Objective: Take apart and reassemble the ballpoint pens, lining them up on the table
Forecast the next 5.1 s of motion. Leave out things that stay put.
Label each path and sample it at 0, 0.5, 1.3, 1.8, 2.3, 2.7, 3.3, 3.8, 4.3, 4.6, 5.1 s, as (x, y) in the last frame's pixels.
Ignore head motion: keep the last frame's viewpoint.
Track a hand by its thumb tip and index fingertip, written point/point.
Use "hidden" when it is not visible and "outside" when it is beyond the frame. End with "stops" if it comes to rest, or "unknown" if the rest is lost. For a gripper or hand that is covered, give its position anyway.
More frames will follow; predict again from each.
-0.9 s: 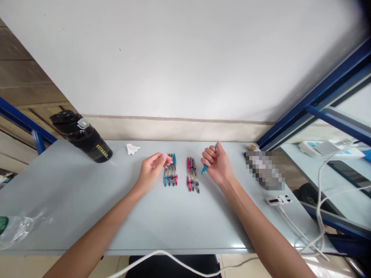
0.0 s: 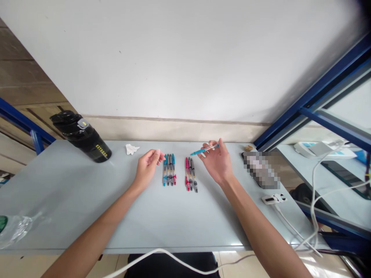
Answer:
teal ballpoint pen: (205, 149) (195, 161) (192, 177) stops
teal ballpoint pen: (165, 170) (165, 170) (157, 172) (157, 165) (171, 159) (172, 160) (175, 162) (176, 162) (179, 160) (176, 159) (175, 155)
left hand: (159, 150)/(163, 157) (166, 162)/(167, 159) (159, 165)/(161, 161) (163, 160)/(163, 157) (169, 159)/(167, 157) (165, 155)/(168, 155) (163, 153)/(162, 156) (164, 153)/(161, 160) (168, 158)/(168, 155) (162, 152)/(160, 162) (151, 145)/(150, 157)
right hand: (218, 136)/(214, 147) (192, 163)/(189, 157) (190, 176)/(191, 169) (181, 157)/(180, 156) (180, 164)/(176, 165) (179, 165)/(180, 173) (181, 165)/(181, 172) (182, 165)/(179, 168) (183, 163)/(178, 163) (185, 163)/(183, 163) (188, 160)/(184, 160)

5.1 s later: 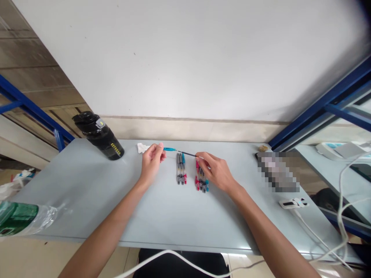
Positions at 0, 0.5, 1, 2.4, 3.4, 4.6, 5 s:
teal ballpoint pen: (187, 154) (188, 155) (191, 159) (195, 164) (196, 165) (208, 151) (226, 161)
left hand: (163, 144)/(162, 156) (169, 147)/(167, 158) (178, 155)/(177, 155) (184, 161)/(184, 159) (185, 162)/(184, 156) (185, 164)/(185, 160) (178, 164)/(180, 163)
right hand: (200, 159)/(195, 159) (199, 160)/(195, 160) (196, 163)/(194, 163) (194, 165)/(191, 164) (194, 166)/(191, 165) (216, 143)/(212, 151) (235, 142)/(237, 157)

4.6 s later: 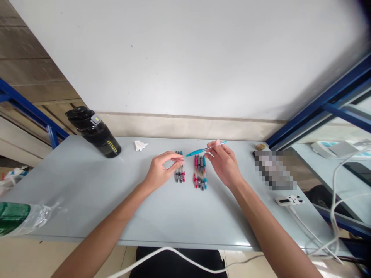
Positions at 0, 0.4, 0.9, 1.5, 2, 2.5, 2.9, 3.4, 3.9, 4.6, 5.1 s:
teal ballpoint pen: (206, 149) (224, 159) (225, 160) (205, 146) (192, 163) (190, 166) (193, 167) (195, 166) (216, 168) (220, 171) (220, 171)
gray ballpoint pen: (176, 168) (175, 167) (171, 167) (169, 169) (171, 153) (169, 147) (166, 149) (163, 148) (160, 152) (166, 155) (179, 162)
left hand: (183, 162)/(184, 158) (176, 162)/(178, 161) (172, 163)/(172, 161) (171, 164)/(172, 163) (171, 149)/(166, 142) (169, 148)/(168, 144) (163, 145)/(165, 143) (159, 145)/(161, 142) (163, 145)/(165, 145) (168, 147)/(174, 149) (184, 164)/(185, 164)
right hand: (215, 141)/(211, 149) (234, 140)/(235, 155) (238, 143)/(237, 156) (214, 143)/(205, 146) (201, 156)/(206, 162) (187, 162)/(195, 166) (190, 162)/(193, 165) (195, 165)/(198, 168) (215, 168)/(219, 173) (195, 159)/(200, 165) (184, 155)/(189, 164)

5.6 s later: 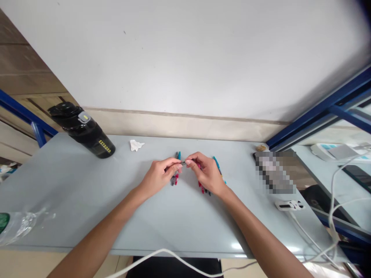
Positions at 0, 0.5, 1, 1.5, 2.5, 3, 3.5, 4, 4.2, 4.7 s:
gray ballpoint pen: (181, 163) (171, 157) (174, 158) (176, 160) (180, 157) (181, 158) (177, 154) stops
left hand: (180, 165)/(183, 165) (171, 152)/(173, 153) (169, 152)/(171, 146) (175, 154)/(167, 157) (175, 154)/(174, 156) (172, 152)/(171, 153) (159, 144)/(162, 146) (156, 142)/(158, 146) (155, 141)/(157, 145) (159, 143)/(161, 146)
right hand: (187, 160)/(186, 163) (185, 159)/(183, 159) (179, 165)/(181, 175) (182, 163)/(182, 172) (186, 162)/(179, 164) (185, 164)/(183, 161) (187, 161)/(181, 159) stops

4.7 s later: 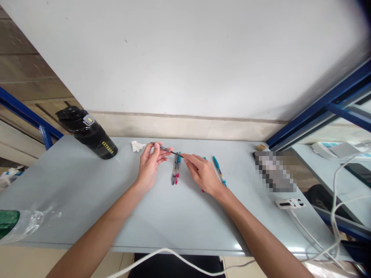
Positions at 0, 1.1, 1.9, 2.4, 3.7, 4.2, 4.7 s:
gray ballpoint pen: (176, 154) (183, 160) (185, 161) (185, 162) (185, 162) (185, 166) (186, 171)
left hand: (159, 143)/(162, 147) (178, 157)/(180, 157) (176, 156)/(179, 154) (176, 157)/(177, 154) (174, 155)/(175, 155) stops
right hand: (188, 161)/(179, 157) (183, 164)/(183, 166) (184, 164)/(183, 166) (184, 164)/(182, 167) (184, 164)/(182, 167) (182, 163)/(187, 175) (183, 163)/(181, 176)

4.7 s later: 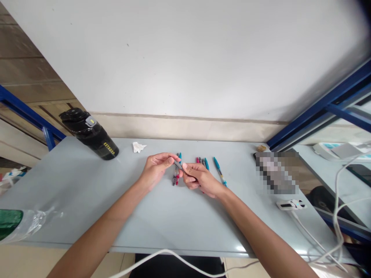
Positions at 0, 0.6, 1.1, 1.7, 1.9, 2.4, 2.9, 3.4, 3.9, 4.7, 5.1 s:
teal ballpoint pen: (220, 173) (220, 173) (220, 173) (220, 173) (220, 173) (220, 173) (220, 173) (214, 174) (212, 170) stops
gray ballpoint pen: (187, 172) (182, 154) (204, 148) (216, 164) (216, 165) (219, 152) (227, 178) (216, 179) (212, 175) (213, 171) (213, 169)
gray ballpoint pen: (175, 172) (175, 172) (175, 172) (175, 172) (175, 172) (175, 172) (175, 172) (173, 172) (170, 168) (170, 154) (182, 161)
left hand: (175, 159)/(177, 158) (166, 150)/(167, 148) (175, 156)/(178, 155) (164, 148)/(166, 154) (165, 149)/(166, 156) (176, 165)/(178, 162) (177, 167)/(179, 163) (176, 168)/(179, 165) (171, 169)/(174, 163) (174, 155)/(175, 153) (178, 159)/(181, 153)
right hand: (183, 163)/(182, 177) (192, 154)/(191, 158) (215, 140)/(212, 147) (223, 148)/(225, 153) (223, 148)/(227, 154) (242, 133)/(228, 143) (228, 183)/(223, 173) (217, 179)/(211, 171) (209, 164)/(209, 165) (197, 161)/(194, 158) (189, 170)/(182, 165)

